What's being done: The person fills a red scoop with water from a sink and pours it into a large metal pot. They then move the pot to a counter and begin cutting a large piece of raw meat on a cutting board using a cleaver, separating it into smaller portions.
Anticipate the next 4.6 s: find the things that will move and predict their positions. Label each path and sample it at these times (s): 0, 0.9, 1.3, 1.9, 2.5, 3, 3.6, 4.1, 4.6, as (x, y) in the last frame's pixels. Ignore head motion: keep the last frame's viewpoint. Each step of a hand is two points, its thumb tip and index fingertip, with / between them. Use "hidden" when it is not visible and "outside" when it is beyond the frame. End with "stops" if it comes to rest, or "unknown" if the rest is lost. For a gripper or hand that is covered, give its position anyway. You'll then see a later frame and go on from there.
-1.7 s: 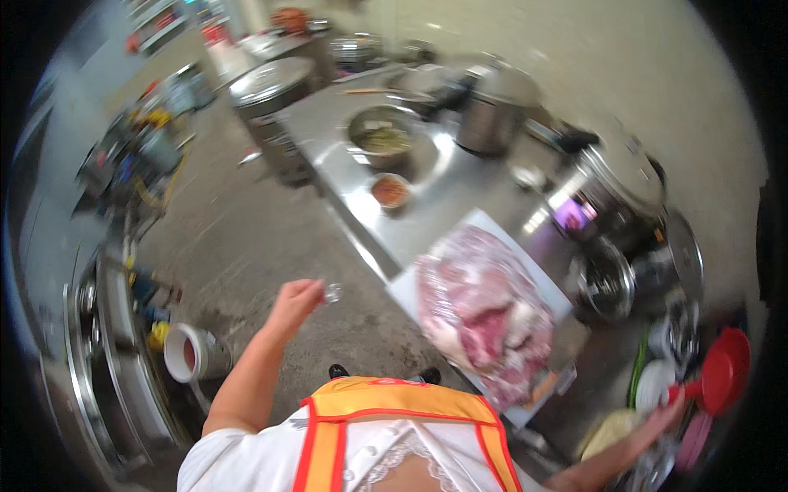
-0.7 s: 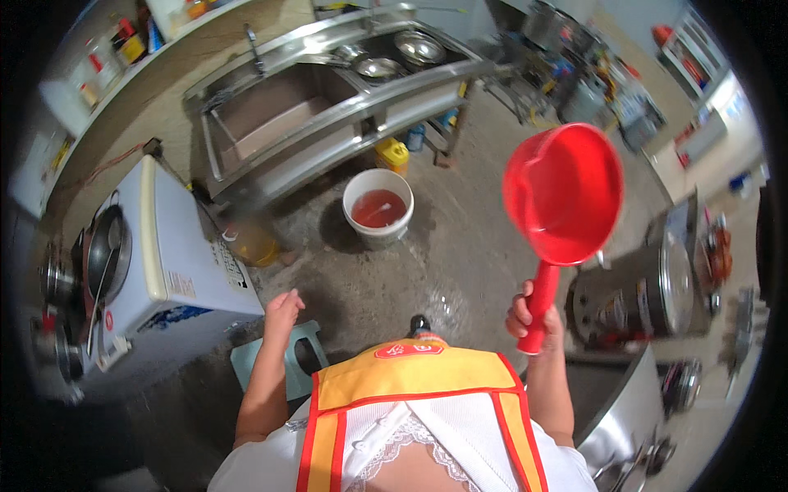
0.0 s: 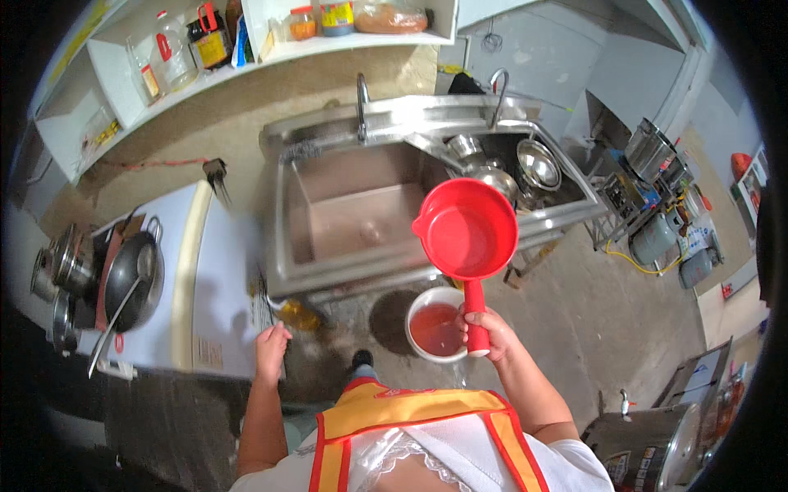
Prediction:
red plastic water scoop: (467, 231) (397, 166) (385, 155) (376, 163) (372, 168) (371, 175) (374, 178) (374, 182) (373, 186)
left hand: (280, 326)/(287, 341) (363, 137)/(354, 149) (349, 150)/(343, 162) (331, 201)/(335, 215) (313, 205)/(318, 216) (309, 211)/(315, 219) (312, 211)/(316, 217) (316, 204)/(320, 208) (332, 176)/(337, 175)
right hand: (467, 322)/(463, 318) (400, 215)/(399, 218) (385, 201)/(385, 206) (376, 206)/(376, 211) (372, 210)/(371, 215) (372, 215)/(371, 219) (372, 218)/(373, 223) stops

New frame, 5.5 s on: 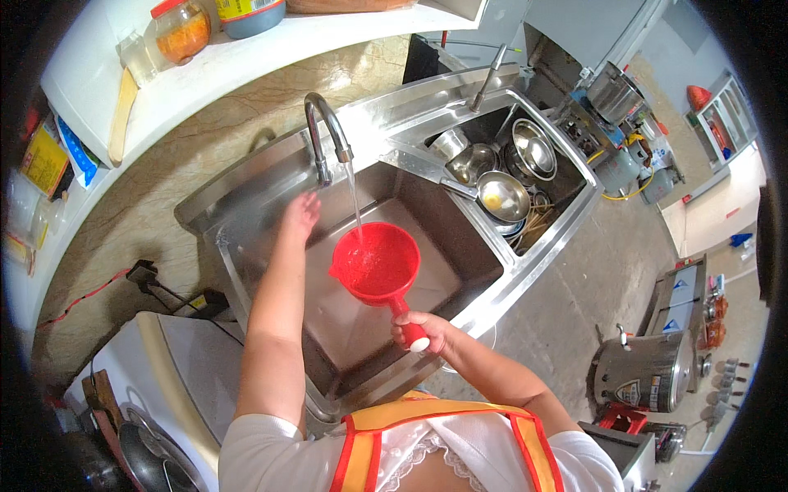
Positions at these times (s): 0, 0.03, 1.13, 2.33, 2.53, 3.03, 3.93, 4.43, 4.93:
red plastic water scoop: (376, 264) (376, 264) (509, 261) (662, 326) (676, 296) (682, 189) (634, 81) (614, 88) (625, 80)
left hand: (305, 196)/(307, 193) (305, 195)/(307, 193) (311, 246)/(316, 241) (580, 245)/(580, 244) (606, 228)/(607, 227) (594, 168)/(593, 169) (552, 121)/(551, 123) (562, 131)/(559, 131) (572, 127)/(570, 129)
right hand: (396, 319)/(397, 321) (396, 319)/(397, 321) (510, 348)/(505, 351) (653, 352)/(650, 352) (670, 318)/(667, 319) (682, 208)/(679, 209) (636, 87)/(635, 89) (630, 98)/(627, 99) (641, 99)/(640, 96)

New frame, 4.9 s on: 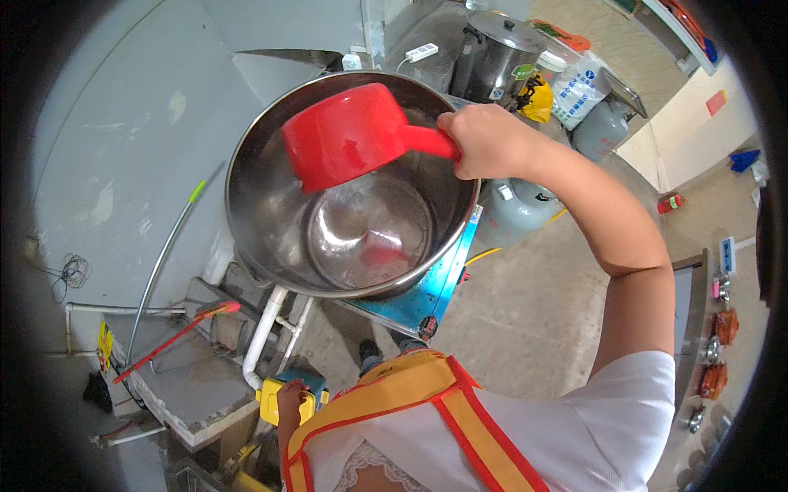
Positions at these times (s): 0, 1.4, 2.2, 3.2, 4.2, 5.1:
red plastic water scoop: (347, 137) outside outside outside hidden hidden
left hand: (298, 386)/(301, 381) outside (530, 476)/(526, 476) outside outside (383, 449)/(388, 442)
right hand: (466, 161)/(457, 139) outside outside outside outside (564, 373)/(559, 372)

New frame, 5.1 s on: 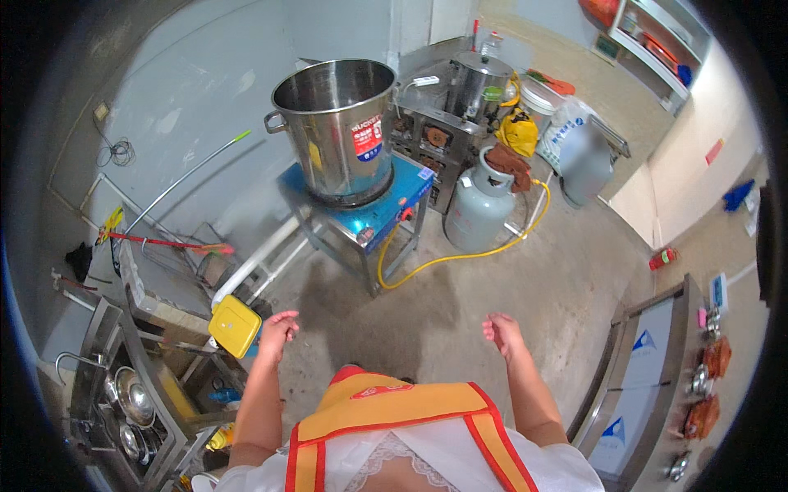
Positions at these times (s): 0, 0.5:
left hand: (288, 319)/(295, 315) (263, 166)/(270, 171)
right hand: (491, 316)/(487, 316) (448, 139)/(442, 144)

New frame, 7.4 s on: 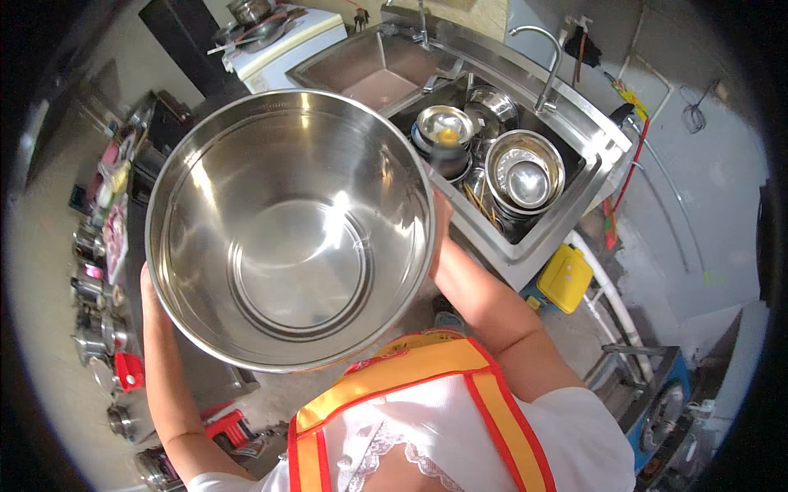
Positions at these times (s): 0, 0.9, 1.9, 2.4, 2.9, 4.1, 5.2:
large stainless steel stockpot: (291, 230) (462, 402) (683, 438) (693, 431) (699, 410) (209, 331) (141, 235)
left hand: (157, 249)/(172, 245) (317, 328)/(336, 323) (693, 352)/(689, 353) (701, 373)/(700, 371) (661, 383)/(661, 385) (187, 396)/(189, 388) (119, 284)/(123, 282)

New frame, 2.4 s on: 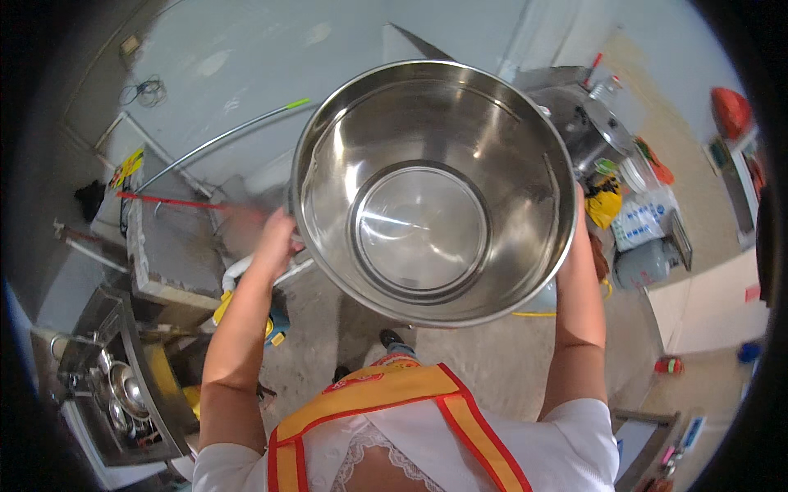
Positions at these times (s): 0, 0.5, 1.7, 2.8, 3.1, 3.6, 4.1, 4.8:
large stainless steel stockpot: (433, 193) (330, 247) outside hidden hidden hidden hidden hidden
left hand: (294, 218)/(303, 208) (256, 344)/(259, 341) outside unknown
right hand: (559, 161)/(544, 160) (444, 127)/(424, 129) outside unknown

